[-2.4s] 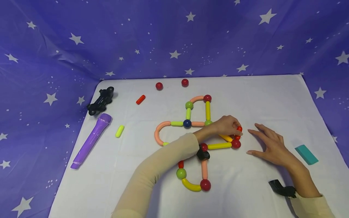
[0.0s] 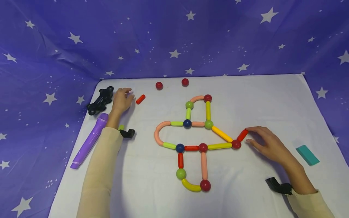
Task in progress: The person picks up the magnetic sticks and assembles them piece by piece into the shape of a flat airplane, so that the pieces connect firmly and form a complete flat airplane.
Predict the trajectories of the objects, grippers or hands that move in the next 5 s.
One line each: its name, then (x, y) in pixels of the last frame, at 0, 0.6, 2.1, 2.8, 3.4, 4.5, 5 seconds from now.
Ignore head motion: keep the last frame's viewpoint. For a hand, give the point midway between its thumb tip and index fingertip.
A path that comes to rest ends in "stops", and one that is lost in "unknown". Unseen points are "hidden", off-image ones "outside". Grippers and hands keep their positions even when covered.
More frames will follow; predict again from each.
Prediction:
short red magnetic stick: (141, 99) (189, 113) (245, 152) stops
red magnetic ball: (159, 86) (159, 86) (159, 86) (159, 86) (158, 96) (157, 106) (160, 106)
red magnetic ball: (185, 82) (185, 82) (185, 82) (185, 82) (185, 82) (227, 95) (250, 125)
left hand: (131, 93) (190, 116) (232, 137) (160, 86) (162, 96) (160, 106) (164, 107)
right hand: (247, 137) (247, 134) (249, 133) (223, 104) (187, 86) (225, 97) (247, 126)

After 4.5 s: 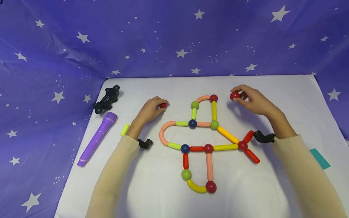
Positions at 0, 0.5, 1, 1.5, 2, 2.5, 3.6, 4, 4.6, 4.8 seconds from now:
red magnetic ball: (163, 105) (167, 106) (213, 129) (269, 169) (267, 168) (265, 159) (263, 156) stops
red magnetic ball: (234, 96) (257, 127) (256, 127) (256, 127) (256, 128) (258, 128) stops
left hand: (166, 106) (170, 107) (217, 133) (270, 173) (266, 171) (266, 163) (261, 156) (195, 128) (125, 127) (128, 126)
right hand: (232, 97) (255, 128) (254, 128) (256, 127) (256, 127) (259, 126) stops

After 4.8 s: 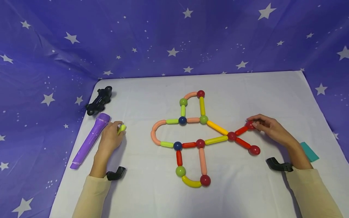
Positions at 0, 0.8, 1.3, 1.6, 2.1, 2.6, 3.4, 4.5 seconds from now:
short lime green magnetic stick: (122, 129) (214, 126) (250, 136) (254, 137) stops
left hand: (121, 127) (214, 133) (252, 140) (259, 141) (257, 140) (258, 140) (258, 142) (259, 143)

